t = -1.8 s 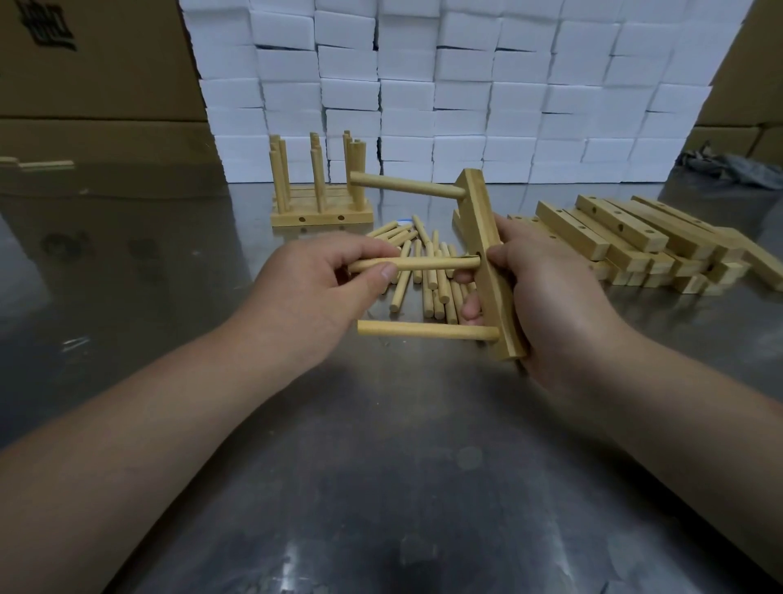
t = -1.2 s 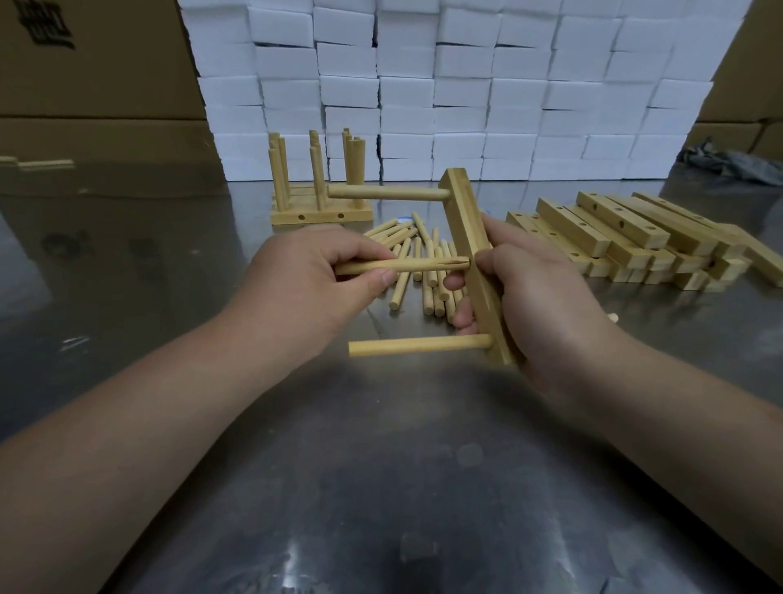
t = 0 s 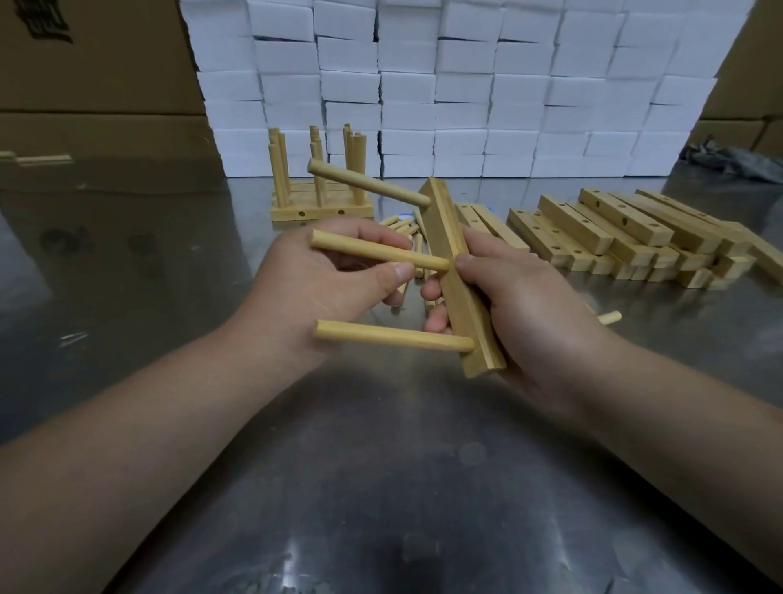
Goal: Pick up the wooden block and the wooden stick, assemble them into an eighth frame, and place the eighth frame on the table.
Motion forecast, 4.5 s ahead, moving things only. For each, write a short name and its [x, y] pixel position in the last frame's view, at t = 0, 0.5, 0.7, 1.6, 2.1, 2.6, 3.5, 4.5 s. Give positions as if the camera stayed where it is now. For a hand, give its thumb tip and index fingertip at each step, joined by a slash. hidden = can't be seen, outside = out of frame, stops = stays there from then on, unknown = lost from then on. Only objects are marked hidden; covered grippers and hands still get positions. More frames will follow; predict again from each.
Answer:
wooden block with two end pegs: [461, 277] [505, 258] [502, 260] [490, 263] [486, 263] [456, 274] [473, 261] [468, 264]
wooden stick with split tip: [380, 252] [336, 261] [347, 273] hidden hidden hidden hidden hidden
round wooden stick: hidden hidden hidden [376, 227] [342, 241] [374, 243] [341, 206] [402, 268]
left hand: [410, 265]/[416, 246] [362, 259]/[354, 266] [371, 281]/[323, 215] [357, 248]/[364, 220] [386, 254]/[389, 243] [404, 257]/[418, 242] [376, 219]/[391, 221] [410, 278]/[441, 237]
right hand: [442, 250]/[412, 225] [499, 237]/[486, 214] [494, 239]/[481, 223] [481, 245]/[473, 219] [479, 239]/[470, 224] [438, 247]/[401, 245] [461, 239]/[435, 228] [455, 242]/[421, 218]

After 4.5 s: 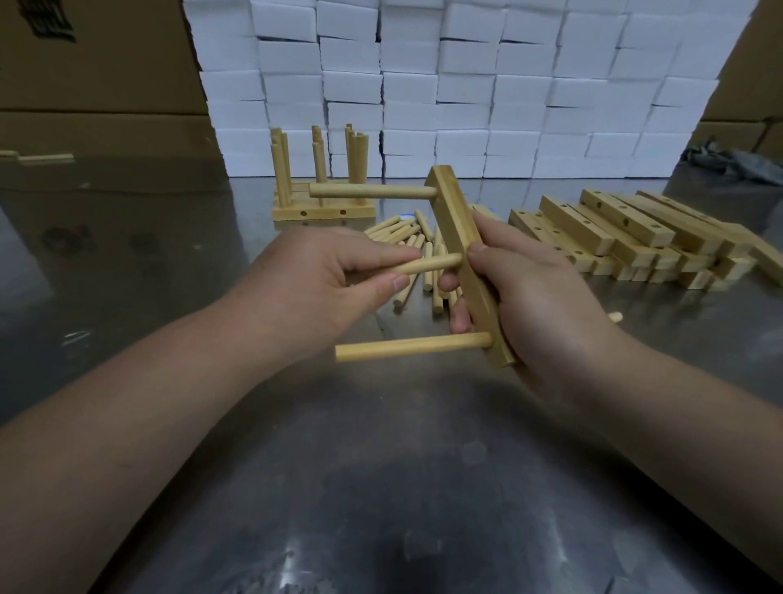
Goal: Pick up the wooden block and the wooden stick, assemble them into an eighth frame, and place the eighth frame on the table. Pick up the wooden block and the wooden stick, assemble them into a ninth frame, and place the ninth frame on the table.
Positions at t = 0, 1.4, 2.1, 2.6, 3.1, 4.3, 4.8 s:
wooden block with two end pegs: [470, 265] [475, 256] [472, 263] [450, 267] [470, 236] [319, 216] [334, 213]
round wooden stick: [404, 268] [411, 254] [411, 263] [375, 234] [443, 163] [317, 175] [322, 175]
left hand: [412, 278]/[443, 237] [406, 235]/[416, 245] [398, 239]/[413, 282] [312, 167]/[352, 209] [405, 265]/[399, 252] [275, 222]/[271, 221] [298, 216]/[278, 218]
right hand: [457, 242]/[423, 218] [470, 226]/[439, 196] [465, 233]/[444, 211] [442, 250]/[428, 266] [455, 243]/[459, 231] [386, 343]/[368, 319] [376, 347]/[364, 311]

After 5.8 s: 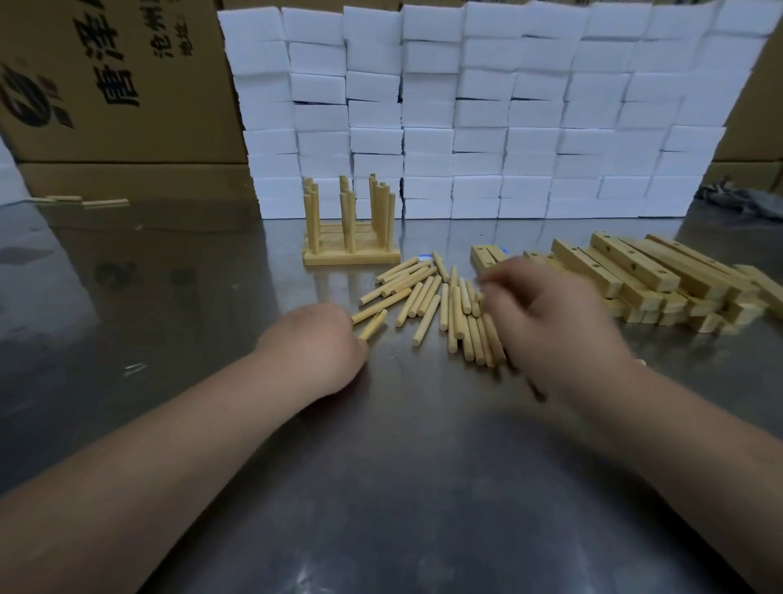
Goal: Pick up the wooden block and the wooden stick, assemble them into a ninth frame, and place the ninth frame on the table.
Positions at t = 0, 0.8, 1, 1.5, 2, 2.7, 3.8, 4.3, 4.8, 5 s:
wooden stick with split tip: [366, 336] [389, 326] [389, 327] [393, 321] [386, 275] [402, 293] [373, 284] [379, 286] [380, 302] [381, 306]
wooden block with three holes: [589, 266] [579, 272] [572, 273] [570, 276] [480, 248] [456, 306] [470, 319] [474, 324] [470, 337] [468, 340]
left hand: [361, 335]/[344, 354] [389, 323]/[379, 344] [391, 324]/[379, 347] [392, 324]/[382, 344] [377, 292]/[379, 314] [386, 300]/[394, 317] [365, 281]/[379, 266] [374, 287]/[386, 260] [383, 295]/[394, 283] [382, 294]/[391, 307]
right hand: [485, 279]/[465, 282] [589, 289]/[605, 306] [581, 287]/[595, 309] [593, 297]/[591, 271] [500, 280]/[483, 260] [462, 309]/[427, 291] [465, 294]/[439, 274] [465, 299]/[434, 259] [452, 310]/[422, 276] [451, 316]/[426, 268]

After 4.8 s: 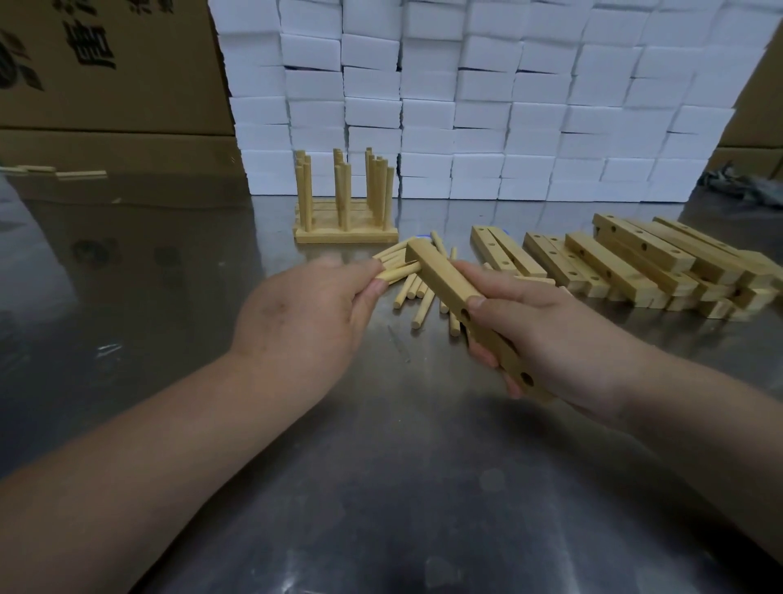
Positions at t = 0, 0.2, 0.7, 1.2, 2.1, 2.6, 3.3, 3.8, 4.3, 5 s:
wooden stick with split tip: [382, 278] [383, 283] [374, 281] [425, 211] [410, 200] [395, 204] [379, 232] [394, 208] [454, 177] [462, 168]
wooden block with three holes: [478, 318] [475, 322] [464, 322] [505, 280] [497, 281] [488, 280] [481, 290] [488, 272] [521, 263] [527, 257]
round wooden stick: hidden hidden hidden [380, 288] [429, 285] [428, 285] [421, 304] [414, 283] [449, 243] [456, 238]
pale wooden stick: [425, 306] [425, 306] [425, 306] [425, 306] [425, 306] [425, 306] [425, 306] [425, 306] [421, 304] [471, 324]
left hand: [385, 271]/[395, 260] [383, 271]/[392, 285] [370, 255]/[367, 307] [368, 307]/[374, 310] [406, 286]/[435, 271] [420, 288]/[435, 272] [415, 296]/[442, 300] [364, 229]/[395, 252] [437, 334]/[423, 334] [446, 331]/[464, 329]
right hand: [459, 289]/[427, 250] [457, 296]/[431, 243] [447, 297]/[423, 253] [499, 255]/[483, 238] [491, 254]/[470, 211] [482, 254]/[461, 198] [473, 276]/[454, 211] [482, 256]/[484, 201] [521, 239]/[490, 235] [527, 239]/[493, 231]

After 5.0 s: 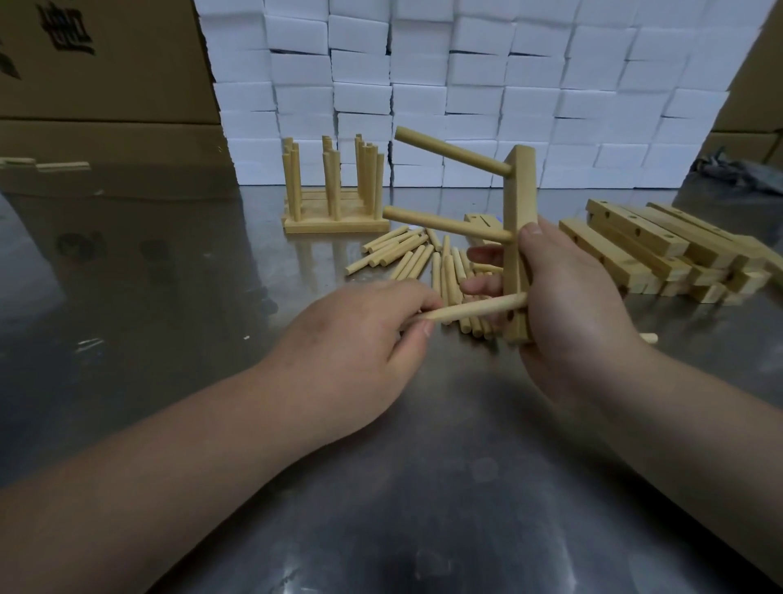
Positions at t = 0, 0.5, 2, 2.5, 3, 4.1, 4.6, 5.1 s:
wooden stick with split tip: [453, 151] [453, 153] [468, 148] [448, 147] [446, 151] [395, 163] [423, 122] [536, 132]
wooden block with three holes: [520, 242] [522, 243] [526, 244] [508, 253] [511, 250] [492, 241] [482, 241] [480, 247]
round wooden stick: [447, 224] [448, 223] [458, 216] [440, 216] [440, 222] [407, 256] [394, 224] [444, 169]
pale wooden stick: [462, 311] [452, 317] [410, 291] [430, 302] [435, 311] [462, 346] [401, 319] [365, 207]
left hand: [436, 318]/[456, 317] [428, 307]/[458, 297] [434, 296]/[447, 299] [467, 317]/[479, 298] [460, 306]/[483, 295] [460, 341]/[475, 372] [421, 289]/[415, 292] [395, 265]/[388, 253]
right hand: [520, 224]/[484, 216] [522, 221]/[488, 217] [528, 220]/[498, 221] [509, 226]/[477, 239] [511, 226]/[479, 236] [488, 229]/[463, 257] [474, 232]/[453, 246] [462, 251]/[456, 248]

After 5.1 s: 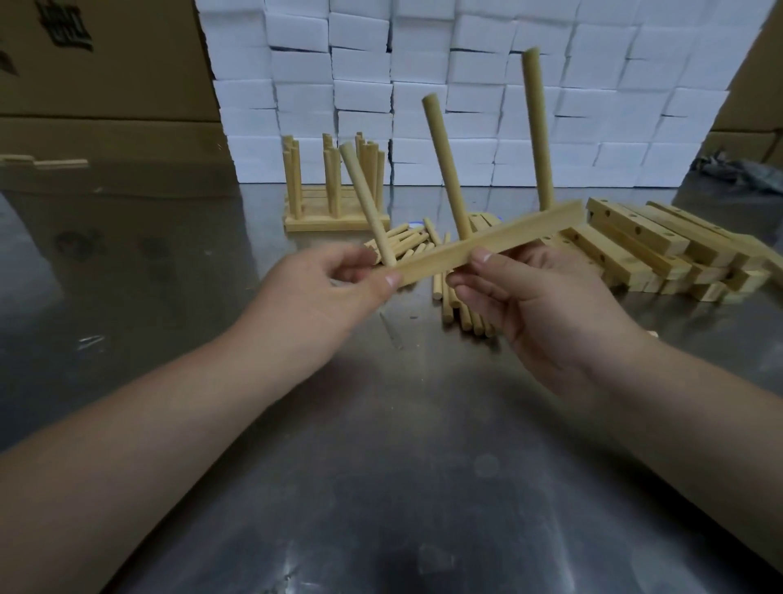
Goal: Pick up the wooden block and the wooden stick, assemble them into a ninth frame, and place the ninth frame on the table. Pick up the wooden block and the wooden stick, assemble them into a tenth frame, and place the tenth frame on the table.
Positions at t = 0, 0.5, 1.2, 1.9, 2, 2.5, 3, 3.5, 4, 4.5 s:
wooden stick with split tip: [538, 130] [505, 136] [378, 184] [378, 186] [378, 186] [375, 181] stops
wooden block with three holes: [482, 245] [431, 235] [333, 230] [338, 228] [340, 228] [338, 221] [330, 219] stops
round wooden stick: [447, 167] [418, 157] [329, 186] [331, 186] [331, 185] [330, 182] stops
pale wooden stick: [368, 205] [335, 186] [278, 191] [286, 189] [286, 189] [288, 184] [282, 180] stops
round wooden stick: [371, 255] [371, 255] [371, 255] [371, 255] [371, 255] [371, 255] [371, 255] [376, 241] [381, 226] [384, 236]
left hand: [397, 262]/[389, 250] [363, 260]/[358, 242] [287, 236]/[275, 225] [298, 226]/[284, 240] [298, 225]/[285, 238] [295, 220]/[284, 227] [347, 226]/[350, 238] [319, 222]/[322, 236] [369, 263]/[381, 268] [365, 261]/[371, 233]
right hand: [463, 249]/[458, 246] [415, 309]/[403, 271] [397, 345]/[373, 313] [396, 351]/[371, 321] [397, 350]/[370, 322] [395, 349]/[368, 322] [394, 349]/[370, 321] [535, 232]/[518, 221] [586, 247]/[572, 244] [607, 272]/[608, 248]

